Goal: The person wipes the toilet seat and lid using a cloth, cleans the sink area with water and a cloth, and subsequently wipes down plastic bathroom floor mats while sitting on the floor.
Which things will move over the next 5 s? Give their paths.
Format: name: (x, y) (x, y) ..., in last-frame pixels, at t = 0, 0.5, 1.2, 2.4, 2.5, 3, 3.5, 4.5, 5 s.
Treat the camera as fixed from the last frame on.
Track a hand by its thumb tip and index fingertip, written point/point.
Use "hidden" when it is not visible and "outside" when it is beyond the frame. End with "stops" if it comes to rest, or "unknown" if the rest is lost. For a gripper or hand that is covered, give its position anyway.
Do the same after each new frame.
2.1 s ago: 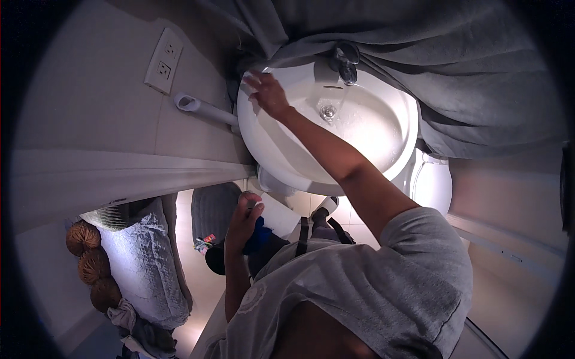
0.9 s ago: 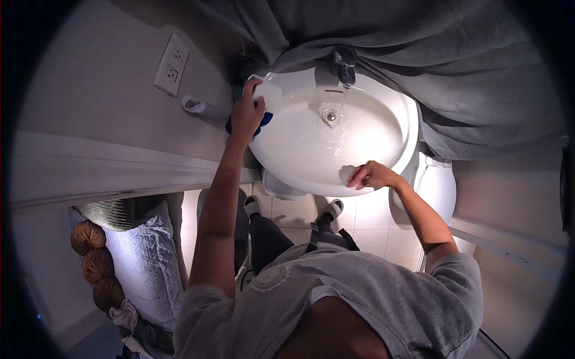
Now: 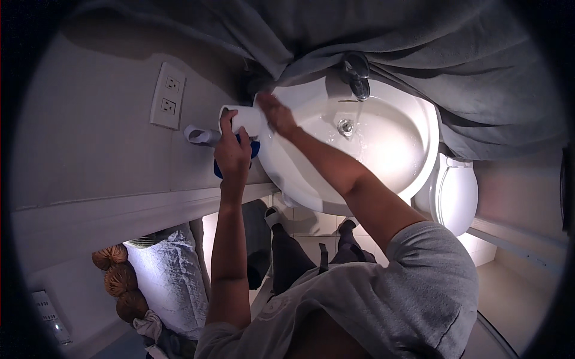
white mug: (242, 121) (263, 102) (277, 97) (277, 99) (277, 99) (277, 99) (277, 99) hidden hidden
blue cloth: (252, 150) (232, 139) (243, 137) (301, 187) (348, 180) (414, 152) (324, 201) (437, 305) (465, 314)
chrome faucet handle: (356, 66) (356, 66) (356, 66) (356, 66) (356, 66) (352, 83) (344, 76) (329, 64) hidden
left hand: (242, 128)/(235, 111) (266, 109)/(266, 94) (277, 113)/(277, 87) (292, 157)/(284, 145) (336, 153)/(331, 140) (361, 75)/(355, 74) (363, 77)/(356, 77) (331, 62)/(321, 56) (509, 224)/(514, 228)
right hand: (268, 110)/(259, 98) (315, 91)/(310, 83) (369, 103)/(361, 88) (380, 146)/(379, 130) (356, 179)/(358, 146) (409, 167)/(413, 161) (301, 204)/(313, 200) (446, 314)/(442, 309) (469, 317)/(468, 314)

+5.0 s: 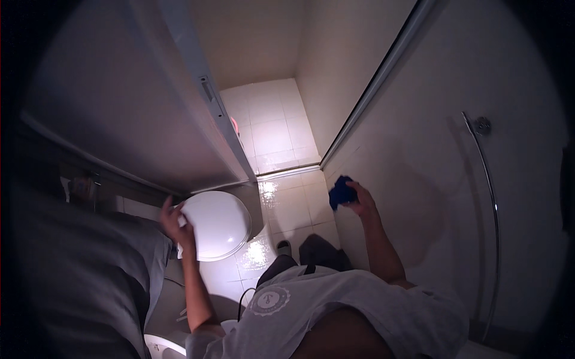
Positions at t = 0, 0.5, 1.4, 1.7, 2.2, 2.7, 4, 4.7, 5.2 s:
blue cloth: (342, 193) (318, 112) (313, 121) (295, 125) (266, 128) (269, 130) (222, 154) (283, 102) (287, 146)
pink bucket: (235, 127) (235, 127) (216, 135) (213, 152) (214, 148) (219, 126) hidden (197, 128) (197, 128)
gray perforated floor mat: hidden hidden (208, 164) (208, 164) (208, 164) (208, 164) (208, 164) (211, 180) (216, 163)
left hand: (180, 217)/(181, 204) (265, 167)/(268, 161) (238, 141)/(236, 144) (224, 162)/(227, 167) (229, 156)/(229, 158) (227, 129)/(228, 129) (194, 153)/(183, 159) (197, 196)/(187, 201) (207, 181)/(204, 184)
right hand: (349, 183)/(345, 181) (320, 103)/(321, 105) (323, 115)/(321, 114) (304, 124)/(305, 122) (268, 136)/(265, 129) (276, 137)/(268, 132) (230, 154)/(227, 152) (285, 110)/(284, 103) (295, 151)/(285, 146)

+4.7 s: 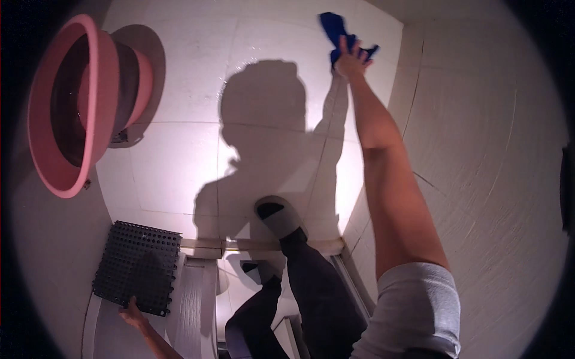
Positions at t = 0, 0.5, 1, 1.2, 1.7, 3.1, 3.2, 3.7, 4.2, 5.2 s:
blue cloth: (343, 40) (303, 169) (306, 260) stops
gray perforated floor mat: hidden hidden hidden hidden hidden (329, 19) (343, 15) (305, 110) (308, 121) (292, 134)
gray perforated floor mat: (138, 267) (138, 264) (163, 316) (192, 301) (196, 305) (137, 269) (140, 268) (136, 268) (137, 275) (204, 296)
left hand: (132, 296)/(121, 301) (135, 281)/(131, 276) (174, 314)/(161, 297) (194, 337)/(177, 315) (175, 333)/(169, 305) (161, 284)/(154, 273) (164, 283)/(157, 272) (163, 288)/(155, 272) (160, 289)/(153, 275) (144, 301)/(153, 282)
right hand: (338, 58)/(343, 37) (316, 192)/(299, 175) (297, 218)/(293, 205) (288, 254)/(292, 231) (320, 266)/(326, 247) (296, 65)/(294, 58) (310, 50)/(308, 45) (299, 162)/(305, 158) (288, 163)/(292, 160) (294, 254)/(300, 238)

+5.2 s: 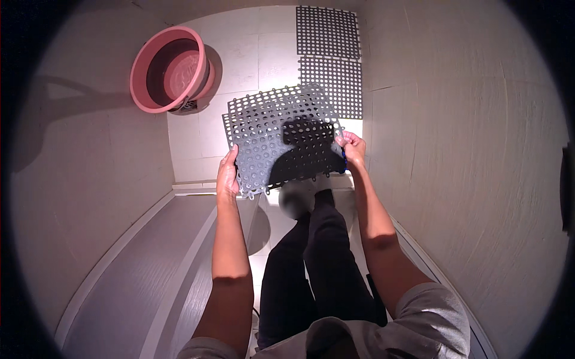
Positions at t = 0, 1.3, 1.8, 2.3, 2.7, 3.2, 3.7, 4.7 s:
blue cloth: (344, 157) (344, 157) (347, 153) (349, 143) (327, 120) (339, 108) (332, 117) (332, 112)
gray perforated floor mat: (283, 142) (287, 152) (245, 134) (234, 136) (237, 130) (277, 137) (322, 133) (322, 135)
left hand: (236, 146)/(243, 146) (247, 162)/(243, 155) (217, 152)/(215, 147) (204, 153)/(202, 152) (211, 144)/(208, 140) (246, 143)/(245, 140) (294, 136)/(296, 133) (292, 134)/(294, 132)
right hand: (337, 138)/(340, 131) (334, 162)/(331, 157) (344, 163)/(340, 157) (342, 152)/(346, 141) (335, 111)/(328, 116) (345, 101)/(338, 103) (339, 110)/(333, 112) (338, 107)/(332, 108)

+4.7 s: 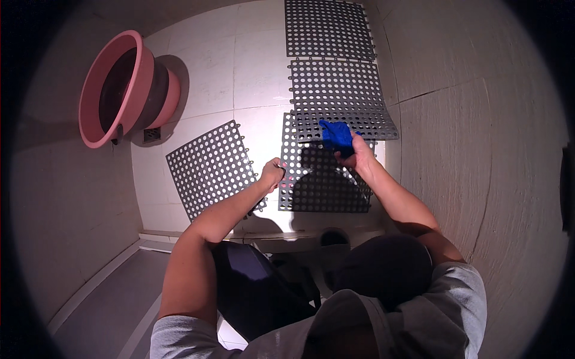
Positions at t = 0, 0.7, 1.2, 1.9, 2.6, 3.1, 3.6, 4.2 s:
blue cloth: (338, 136) (333, 135) (336, 142) (328, 145) (332, 156) (331, 204) (355, 169) (387, 119)
gray perforated floor mat: (341, 97) (331, 98) (338, 99) (333, 98) (328, 89) (341, 107) (342, 102) (336, 89)
gray perforated floor mat: (325, 171) (279, 164) (326, 170) (332, 173) (333, 170) (262, 100) (282, 150) (328, 159)
left hand: (284, 171)/(285, 167) (264, 192)/(269, 193) (344, 196)/(343, 193) (350, 201)/(353, 201) (301, 130)/(296, 128) (274, 121)/(277, 121) (352, 161)/(346, 164) (297, 139)/(279, 124)
right hand: (347, 127)/(338, 129) (341, 127)/(331, 128) (348, 135)/(341, 135) (339, 137)/(329, 136) (337, 145)/(329, 154) (320, 195)/(311, 187) (347, 151)/(344, 142) (375, 127)/(395, 114)

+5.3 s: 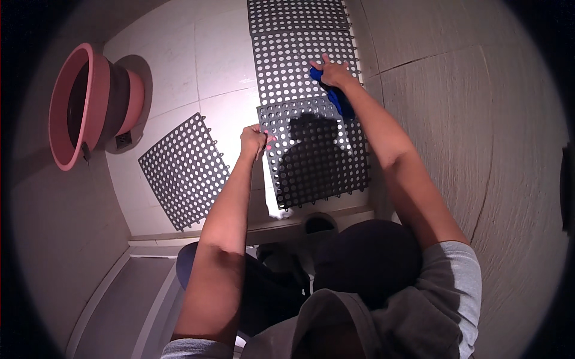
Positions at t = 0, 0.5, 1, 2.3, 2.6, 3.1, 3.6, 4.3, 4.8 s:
blue cloth: (333, 92) (331, 95) (337, 76) (309, 74) (307, 65) (235, 47) (222, 126) (200, 104) (204, 214)
gray perforated floor mat: (304, 68) (302, 68) (300, 72) (291, 68) stops
gray perforated floor mat: (314, 153) (312, 155) (313, 158) (315, 160) (300, 163) stops
gray perforated floor mat: (183, 171) (183, 171) (183, 171) (183, 171) (183, 171) (183, 171) (191, 183) (163, 197) (113, 216)
left hand: (268, 136)/(270, 132) (265, 136)/(267, 134) (271, 135)/(273, 126) (279, 135)/(290, 113) (277, 145)/(285, 115) (266, 146)/(257, 113) (186, 191)/(156, 199) (140, 217)/(138, 212) (84, 228)/(83, 225)
right hand: (327, 77)/(310, 62) (322, 74)/(307, 62) (327, 58)/(313, 49) (314, 83)/(294, 67) (303, 42)/(295, 31) (234, 54)/(229, 38) (219, 120)/(214, 123) (208, 119)/(197, 98) (227, 223)/(218, 225)

